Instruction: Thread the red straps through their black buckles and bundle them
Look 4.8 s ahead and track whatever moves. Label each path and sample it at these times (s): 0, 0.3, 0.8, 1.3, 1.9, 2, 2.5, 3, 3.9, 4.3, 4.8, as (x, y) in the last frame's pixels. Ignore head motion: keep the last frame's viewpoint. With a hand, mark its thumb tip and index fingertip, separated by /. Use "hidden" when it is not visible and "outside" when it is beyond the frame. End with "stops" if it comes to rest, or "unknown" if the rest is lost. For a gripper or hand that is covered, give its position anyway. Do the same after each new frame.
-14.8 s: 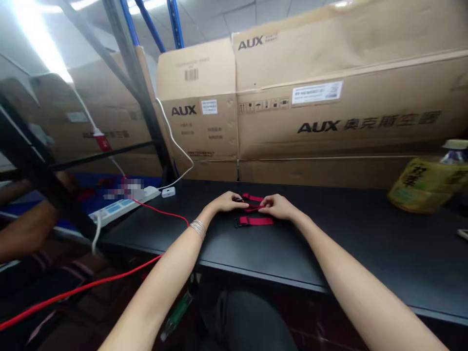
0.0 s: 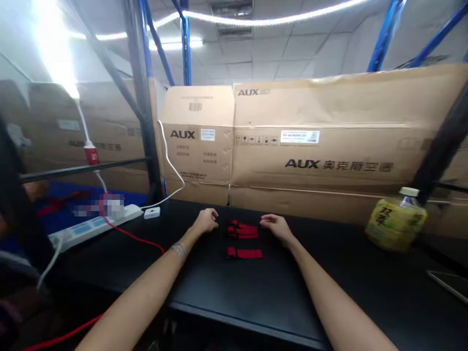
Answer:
bunch of red straps with black buckles: (243, 230) (243, 230) (243, 230) (240, 229) (236, 231) (237, 231) (237, 231) (238, 228) (239, 221) (241, 221) (239, 225)
left hand: (215, 226)/(218, 218) (220, 225)/(221, 218) (224, 223)/(224, 222) (233, 231)/(234, 221) (230, 243)/(231, 229) (230, 241)/(230, 231) (230, 241)/(231, 229) (233, 233)/(232, 225) (234, 219)/(233, 208) (234, 220)/(235, 209) (230, 228)/(234, 218)
right hand: (261, 223)/(261, 219) (261, 223)/(261, 218) (261, 225)/(260, 220) (241, 240)/(243, 220) (244, 242)/(243, 234) (244, 242)/(244, 236) (244, 239)/(245, 235) (244, 237)/(247, 232) (244, 231)/(241, 225) (247, 224)/(246, 217) (246, 231)/(246, 222)

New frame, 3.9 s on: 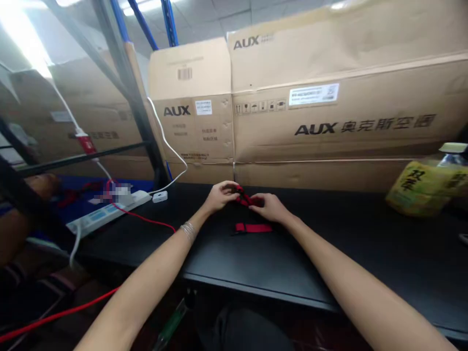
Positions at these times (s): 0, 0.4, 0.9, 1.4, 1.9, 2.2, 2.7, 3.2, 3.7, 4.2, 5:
left hand: (239, 196)/(238, 186) (239, 198)/(240, 187) (237, 206)/(240, 196) (239, 209)/(241, 199) (237, 207)/(239, 199) (237, 208)/(239, 200) (237, 209)/(239, 200) stops

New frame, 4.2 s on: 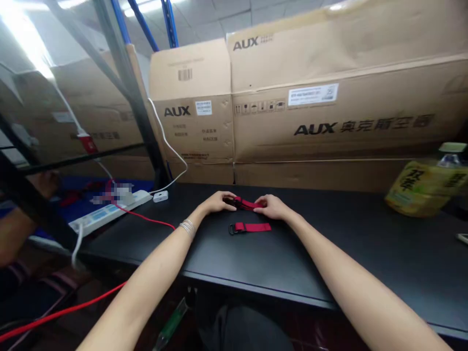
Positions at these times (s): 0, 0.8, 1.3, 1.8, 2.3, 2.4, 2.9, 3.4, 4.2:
left hand: (236, 211)/(239, 199) (235, 212)/(239, 199) (235, 212)/(239, 200) (231, 193)/(231, 183) (233, 196)/(232, 184) (233, 195)/(232, 184) (228, 205)/(236, 199) (232, 208)/(237, 202) (236, 208)/(240, 200)

